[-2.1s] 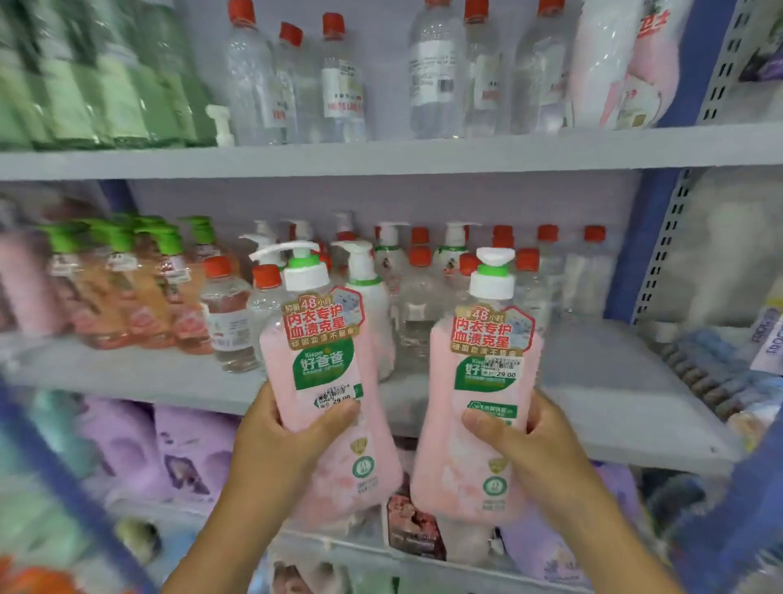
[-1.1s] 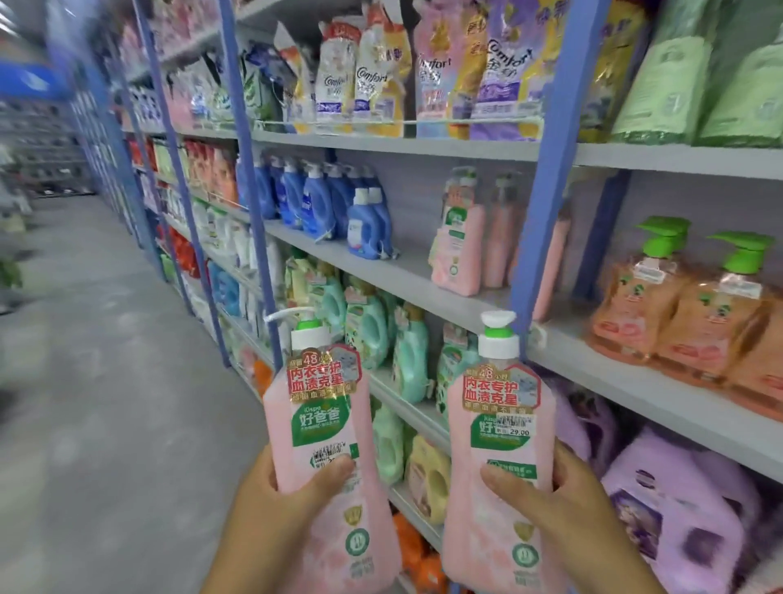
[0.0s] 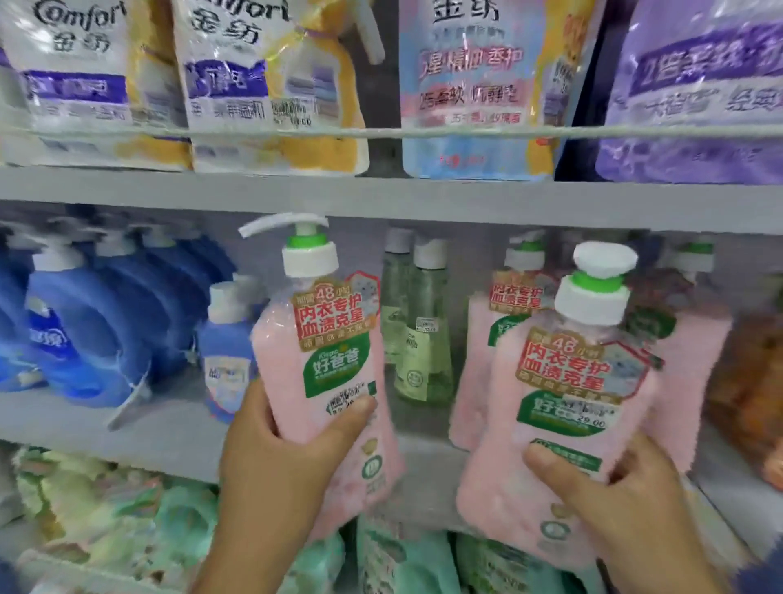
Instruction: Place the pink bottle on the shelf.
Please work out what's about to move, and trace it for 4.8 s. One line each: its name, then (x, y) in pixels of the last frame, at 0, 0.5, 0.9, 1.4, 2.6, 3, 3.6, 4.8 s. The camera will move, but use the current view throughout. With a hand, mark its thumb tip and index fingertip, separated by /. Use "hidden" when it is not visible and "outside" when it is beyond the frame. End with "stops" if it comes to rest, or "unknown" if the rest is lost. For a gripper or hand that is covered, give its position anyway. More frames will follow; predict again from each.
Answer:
pink pump bottle: (328, 386) (365, 335) (369, 318) (376, 262) stops
pink pump bottle: (560, 423) (478, 377) (440, 364) (387, 342) (383, 335) stops
pink pump bottle: (495, 349) (495, 349) (495, 349) (495, 349) hidden (423, 353) (416, 366) (416, 366)
pink pump bottle: (679, 361) (679, 361) (679, 361) (679, 361) hidden (570, 369) (524, 353) (520, 356)
pink pump bottle: (562, 308) (562, 308) (562, 308) (562, 308) (562, 308) (562, 308) (562, 308) (595, 314)
left hand: (370, 417)/(332, 388) (382, 349)/(348, 335) (389, 325)/(352, 320) (407, 389)/(361, 326) unknown
right hand: (519, 464)/(542, 423) (477, 427)/(524, 388) (450, 392)/(480, 356) (396, 373)/(413, 325) unknown

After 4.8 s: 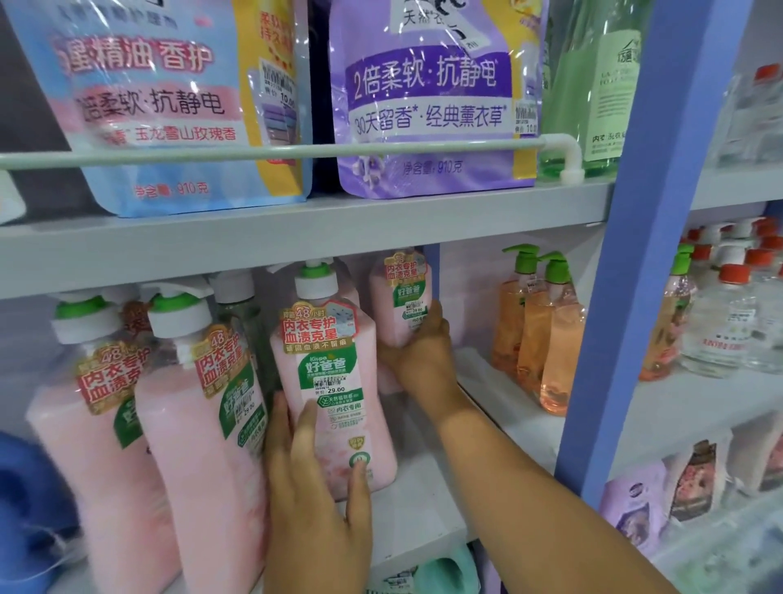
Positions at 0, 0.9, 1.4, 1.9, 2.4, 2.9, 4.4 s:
pink pump bottle: (208, 453) (208, 453) (208, 453) (208, 453) (208, 453) (219, 444) (329, 330)
pink pump bottle: (333, 389) (425, 352) (421, 333) (423, 329) (402, 318) stops
pink pump bottle: (347, 288) (327, 329) (334, 352) (374, 399) (440, 361) (440, 352) (443, 355)
pink pump bottle: (403, 312) (387, 303) stops
left hand: (369, 472)/(317, 401) (375, 339)/(306, 310) (381, 370)/(314, 329) (406, 441)/(365, 392) (443, 449)/(427, 387) (249, 475)/(182, 421) (321, 361)/(301, 328)
right hand: (368, 343)/(430, 301) (389, 402)/(454, 326) (387, 380)/(441, 325) (406, 356)/(429, 334) (408, 409)/(474, 334) (401, 389)/(471, 330) (410, 398)/(459, 346)

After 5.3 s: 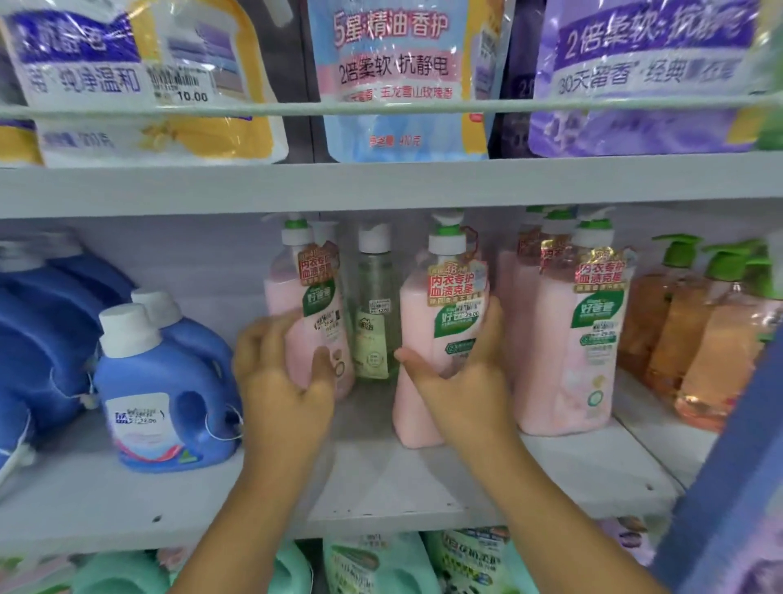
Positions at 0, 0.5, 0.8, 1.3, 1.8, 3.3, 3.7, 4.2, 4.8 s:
pink pump bottle: (308, 321) (321, 343) (369, 364) (466, 347) (470, 339) stops
pink pump bottle: (440, 340) (454, 314) (455, 317) (455, 317) hidden hidden hidden hidden hidden
green bottle with white pump: (328, 251) (328, 251) (328, 251) (328, 251) (328, 251) (328, 251) (341, 297) (306, 312) (228, 405)
green bottle with white pump: (376, 309) (376, 309) (376, 309) (376, 309) (376, 309) (376, 309) (376, 309) (378, 301) (371, 326)
left hand: (319, 357)/(302, 318) (330, 359)/(316, 335) (374, 391)/(357, 348) (463, 367)/(442, 328) (460, 359)/(451, 324) (412, 305)/(456, 324) (343, 278)/(323, 277) (325, 302)/(319, 295) (290, 385)/(260, 332)
right hand: (395, 353)/(483, 291) (414, 319)/(499, 275) (469, 344)/(501, 305) (540, 365)/(594, 313) (529, 371)/(583, 326) (628, 302)/(560, 331) (630, 339)/(644, 316) (321, 292)/(393, 257) (341, 307)/(364, 287)

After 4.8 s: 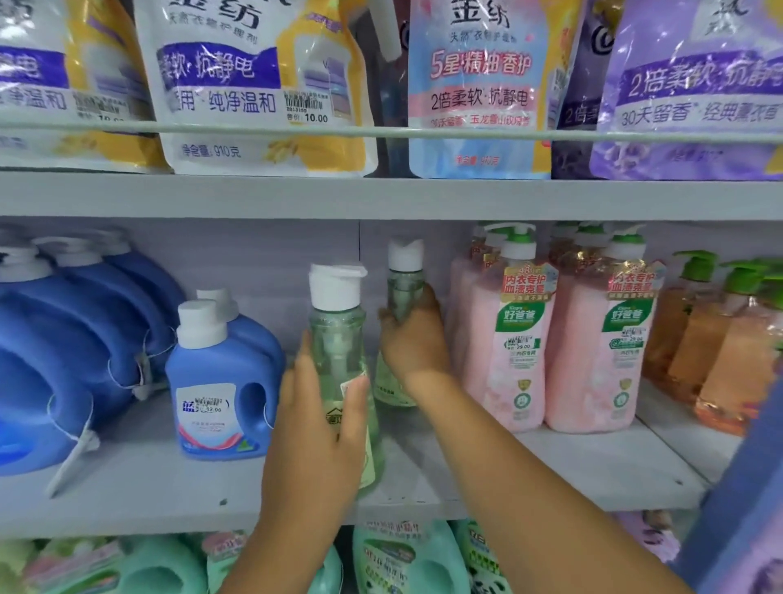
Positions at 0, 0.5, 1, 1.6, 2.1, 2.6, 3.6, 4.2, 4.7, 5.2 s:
green bottle with white pump: (340, 386) (354, 378) (509, 502) hidden outside outside outside outside outside outside
green bottle with white pump: (403, 328) (448, 372) (626, 461) hidden outside outside outside outside outside outside
left hand: (359, 377)/(327, 327) (380, 414)/(349, 369) (541, 539)/(502, 478) unknown
right hand: (384, 309)/(403, 291) (408, 401)/(435, 367) (623, 513)/(624, 464) unknown

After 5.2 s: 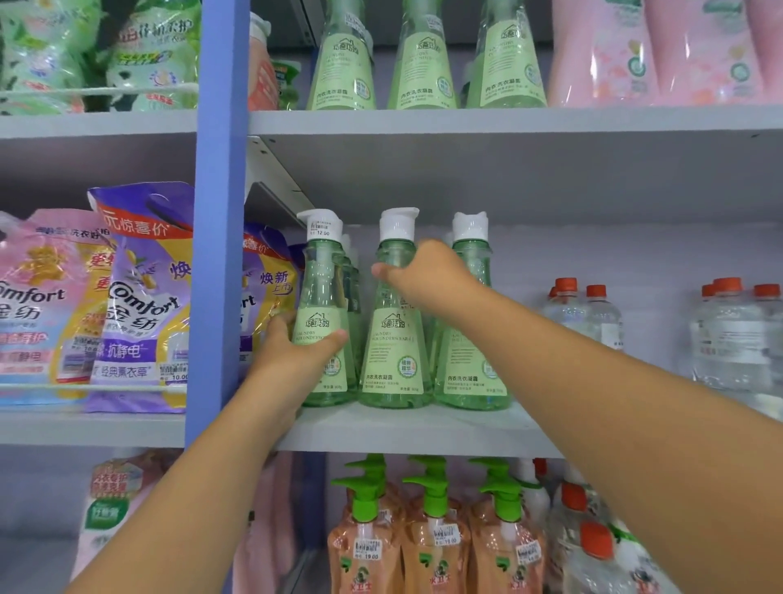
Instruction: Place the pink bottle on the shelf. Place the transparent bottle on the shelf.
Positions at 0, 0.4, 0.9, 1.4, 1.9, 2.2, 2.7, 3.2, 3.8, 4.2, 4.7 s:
green bottle with white pump: (321, 315) (322, 315) (321, 313) (323, 308) (343, 317) stops
clear bottle with red cap: (596, 567) (596, 567) (596, 567) (596, 567) (596, 567) (596, 567) outside outside outside outside (579, 338)
left hand: (342, 325)/(303, 307) (343, 332)/(302, 307) (343, 332)/(304, 307) (344, 333)/(303, 312) (488, 552)/(494, 523) outside/(617, 562) (661, 593)/(583, 506) outside outside/(714, 579) outside (601, 331)/(509, 310)
right hand: (373, 261)/(398, 270) (461, 301)/(478, 291) (448, 320)/(467, 300) (455, 333)/(471, 302) (642, 467)/(624, 442) outside/(764, 581) outside/(699, 561) outside outside outside outside

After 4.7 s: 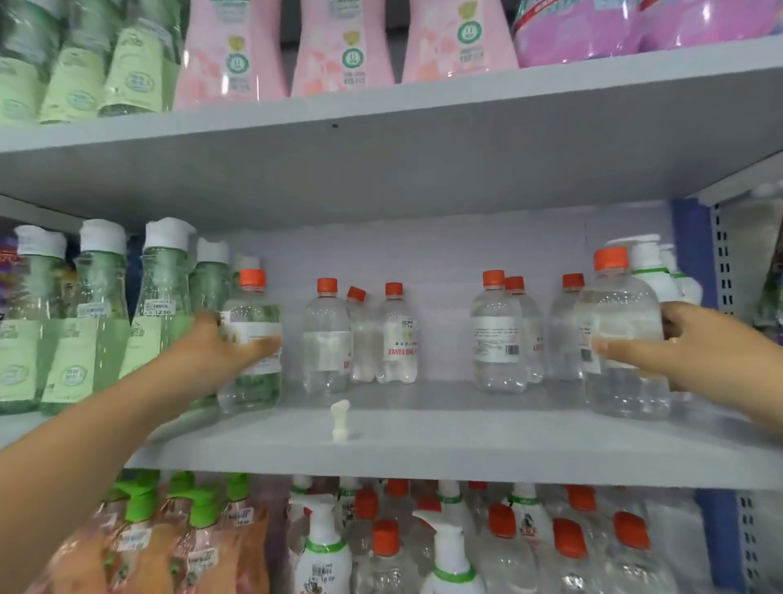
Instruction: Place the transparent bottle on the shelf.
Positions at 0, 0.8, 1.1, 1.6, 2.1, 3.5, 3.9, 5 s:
clear bottle with red cap: (623, 337) (546, 340) stops
clear bottle with red cap: (327, 339) (317, 347) (306, 347) (304, 347) (310, 345) (326, 342) (343, 341) (357, 341)
clear bottle with red cap: (497, 334) (497, 334) (497, 334) (497, 334) (497, 334) (497, 334) (497, 334) (436, 335)
left hand: (283, 335)/(218, 315) (348, 312)/(336, 280) (335, 316)/(330, 279) (334, 315)/(329, 277) (338, 318)/(333, 278) (346, 311)/(349, 277) (362, 317)/(359, 275) (376, 322)/(373, 276)
right hand: (585, 343)/(611, 336) (377, 279)/(382, 275) (339, 302)/(361, 291) (347, 296)/(364, 299) (341, 298)/(359, 302) (380, 290)/(399, 299) (428, 252)/(454, 257) (430, 319)/(433, 309)

